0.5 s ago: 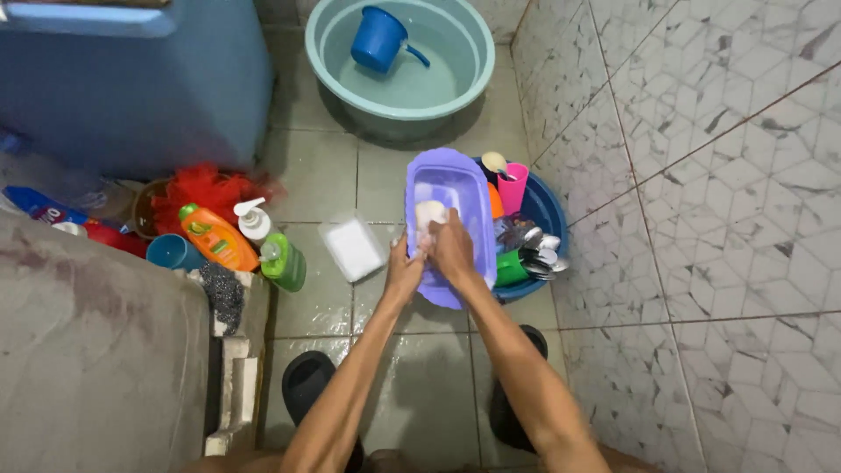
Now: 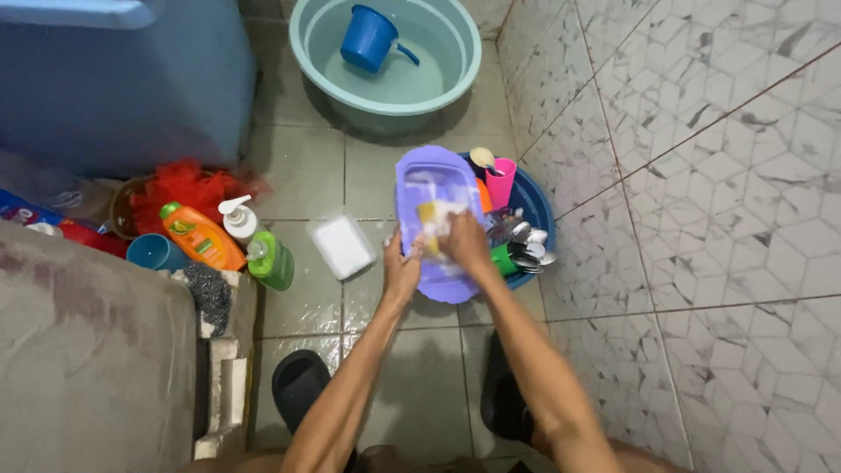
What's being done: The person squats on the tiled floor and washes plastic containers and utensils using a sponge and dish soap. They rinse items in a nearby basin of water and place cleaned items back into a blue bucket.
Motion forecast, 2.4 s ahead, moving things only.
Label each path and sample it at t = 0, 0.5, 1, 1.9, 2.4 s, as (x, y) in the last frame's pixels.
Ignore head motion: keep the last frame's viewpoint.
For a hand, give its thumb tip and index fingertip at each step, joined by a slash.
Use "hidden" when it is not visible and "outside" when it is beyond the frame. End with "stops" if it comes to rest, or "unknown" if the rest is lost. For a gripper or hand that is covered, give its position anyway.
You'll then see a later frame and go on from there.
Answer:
purple plastic container: (439, 223) (437, 221) (464, 228) (478, 233) (481, 231)
yellow soapy sponge: (438, 223) (430, 230) (452, 198) (469, 178) (475, 173)
left hand: (422, 240)/(415, 226) (414, 233)/(415, 228) (434, 233)/(430, 229) (458, 274)/(437, 237) (457, 274)/(435, 236)
right hand: (443, 242)/(447, 222) (431, 247)/(442, 225) (454, 209)/(472, 192) (458, 202)/(479, 182) (469, 189)/(493, 177)

